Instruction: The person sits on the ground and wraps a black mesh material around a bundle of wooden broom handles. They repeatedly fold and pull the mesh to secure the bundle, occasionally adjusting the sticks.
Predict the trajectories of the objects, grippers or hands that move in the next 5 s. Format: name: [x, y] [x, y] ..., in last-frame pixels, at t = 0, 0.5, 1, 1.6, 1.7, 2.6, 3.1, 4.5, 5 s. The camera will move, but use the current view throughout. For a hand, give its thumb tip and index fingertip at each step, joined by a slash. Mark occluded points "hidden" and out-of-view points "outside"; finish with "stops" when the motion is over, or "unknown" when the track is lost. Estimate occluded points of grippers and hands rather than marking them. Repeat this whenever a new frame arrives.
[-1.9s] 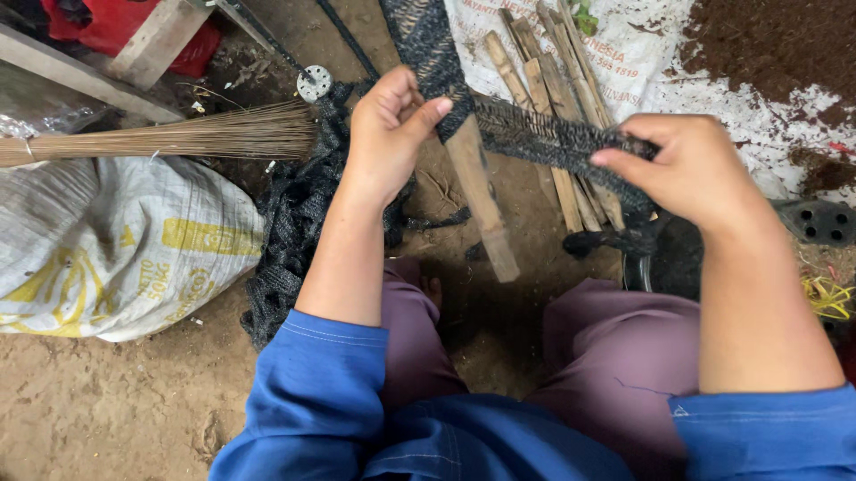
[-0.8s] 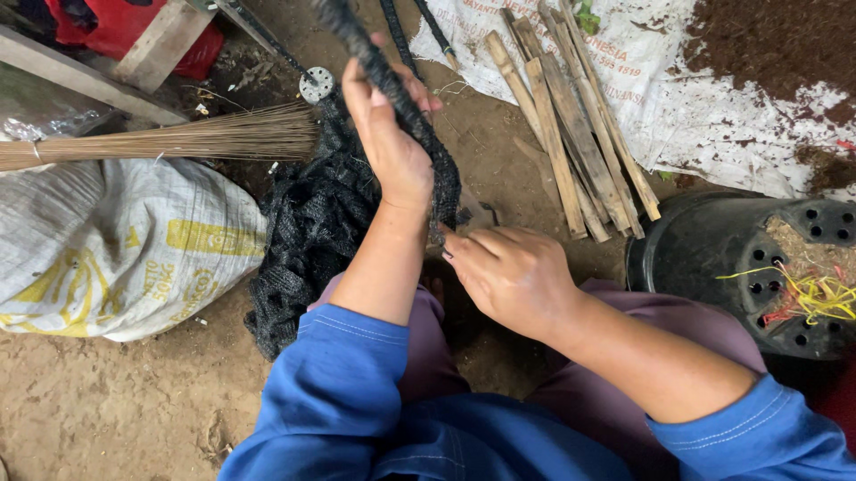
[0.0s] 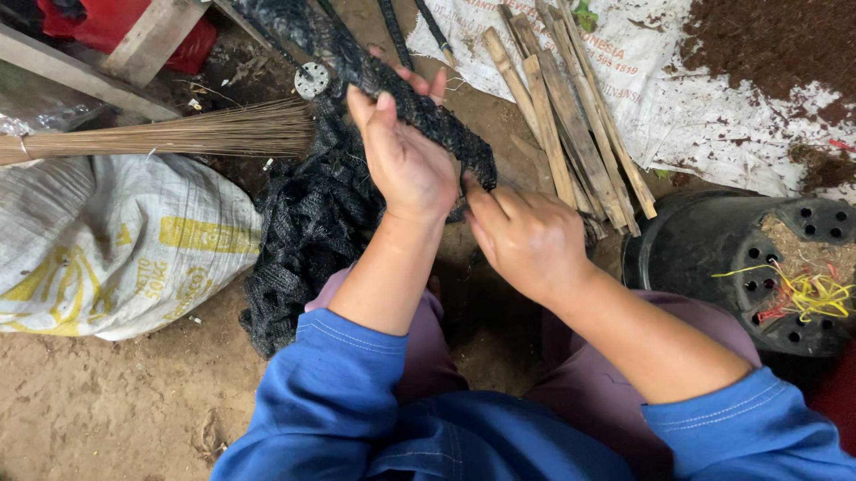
mesh-wrapped wooden stick: [401, 96] [378, 113] [503, 109] [443, 120] [436, 114] [362, 103] [509, 146] [388, 97] [399, 128]
black mesh strip: [479, 171] [492, 155] [540, 169] [559, 180] [557, 170] [550, 156] [531, 191] [455, 202] [453, 214]
left hand: [393, 97]/[376, 59] [404, 99]/[389, 101] [506, 131]/[494, 97] [441, 107]/[445, 92] [437, 108]/[441, 88] [359, 86]/[354, 72] [509, 171]/[512, 159] [409, 97]/[390, 86] [371, 90]/[372, 88]
right hand: [473, 214]/[467, 188] [480, 189]/[488, 150] [524, 160]/[532, 144] [597, 200]/[591, 182] [606, 191]/[605, 184] [619, 222]/[617, 207] [523, 198]/[507, 158] [483, 266]/[461, 246] [458, 272]/[439, 246]

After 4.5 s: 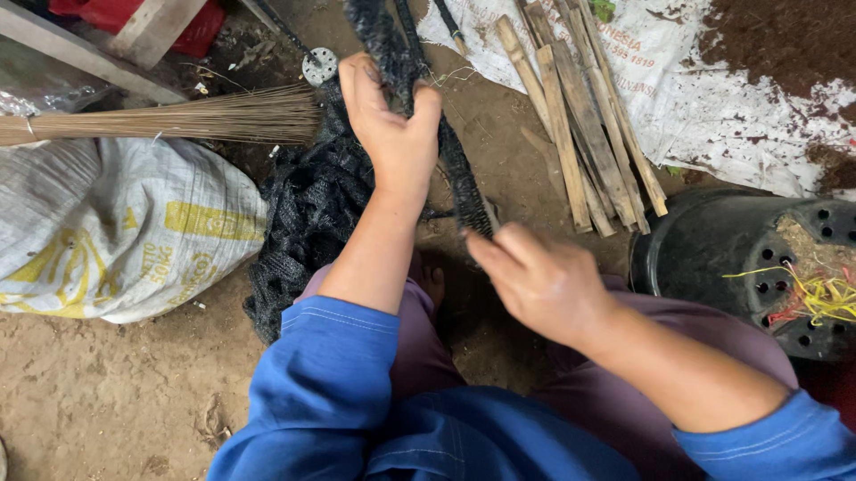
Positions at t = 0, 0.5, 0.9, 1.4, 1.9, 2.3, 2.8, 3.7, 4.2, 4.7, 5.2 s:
mesh-wrapped wooden stick: [399, 83] [410, 116] [406, 111] [423, 104] [392, 114] [491, 100] [523, 109] [383, 38] [397, 58] [443, 126] [449, 132]
black mesh strip: [465, 194] [463, 205] [478, 188] [506, 165] [510, 158] [562, 171] [575, 184] [544, 127] [476, 170] [494, 167] [504, 154]
left hand: [421, 83]/[401, 72] [382, 76]/[382, 74] [393, 74]/[376, 76] [397, 75]/[382, 83] [383, 90]/[388, 91] [486, 103]/[475, 86] [537, 132]/[531, 119] [411, 49]/[398, 38] [414, 49]/[395, 44] [424, 77]/[431, 79] [444, 81]/[449, 86]
right hand: [492, 260]/[470, 238] [465, 265]/[448, 238] [485, 243]/[461, 209] [510, 201]/[490, 169] [522, 189]/[501, 155] [542, 169]/[553, 154] [576, 187]/[574, 160] [661, 180]/[612, 165] [503, 262]/[469, 227] [505, 206]/[508, 185] [524, 175]/[535, 171]

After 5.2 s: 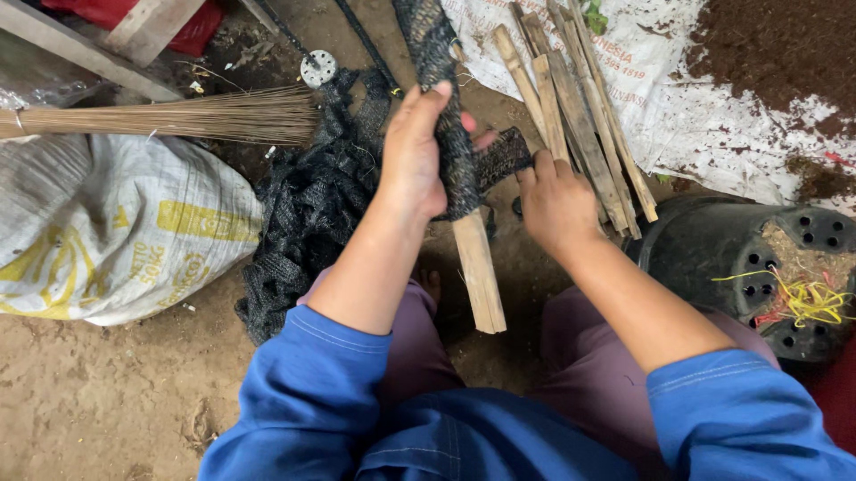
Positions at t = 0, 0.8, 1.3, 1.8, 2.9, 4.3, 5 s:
mesh-wrapped wooden stick: [449, 134] [478, 152] [464, 110] [449, 84] [471, 83] [458, 95] [520, 127]
black mesh strip: [500, 158] [507, 223] [514, 199] [494, 203] [578, 158] [527, 162] [538, 214]
left hand: [445, 83]/[451, 89] [484, 104]/[485, 112] [488, 89]/[476, 74] [475, 94]/[434, 66] [491, 129]/[481, 127] [473, 115]/[474, 108] [520, 186]/[529, 177]
right hand: [520, 178]/[530, 174] [495, 210]/[493, 211] [512, 208]/[529, 194] [493, 217]/[519, 198] [636, 179]/[645, 163] [524, 174]/[537, 149] [529, 207]/[507, 193]

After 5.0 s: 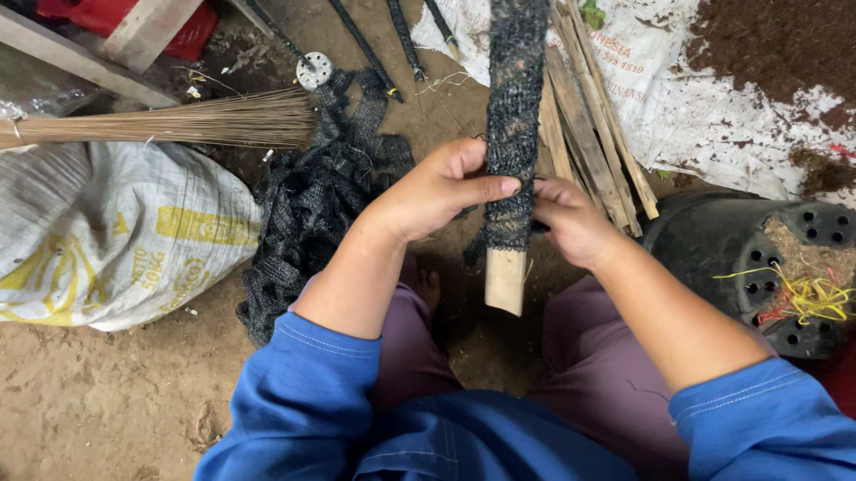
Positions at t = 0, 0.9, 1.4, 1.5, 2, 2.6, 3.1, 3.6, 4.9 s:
mesh-wrapped wooden stick: [512, 127] [489, 112] [466, 115] [448, 108] [421, 95] [375, 57] [426, 88] [476, 109] [478, 109]
black mesh strip: [535, 214] [565, 169] [536, 204] [532, 198] [573, 167] [509, 196] [496, 196] [577, 141] [585, 152]
left hand: [514, 186]/[522, 176] [529, 171]/[518, 146] [481, 166]/[481, 129] [468, 163]/[467, 120] [443, 142]/[434, 104] [438, 87]/[415, 71] [478, 113]/[466, 113] [509, 153]/[496, 132] [513, 163]/[500, 124]
right hand: [526, 206]/[504, 193] [545, 173]/[552, 169] [568, 226]/[562, 219] [582, 223]/[579, 211] [691, 185]/[692, 161] [565, 323]/[592, 344] [477, 279]/[477, 277] [565, 153]/[564, 113] [591, 144]/[570, 142]

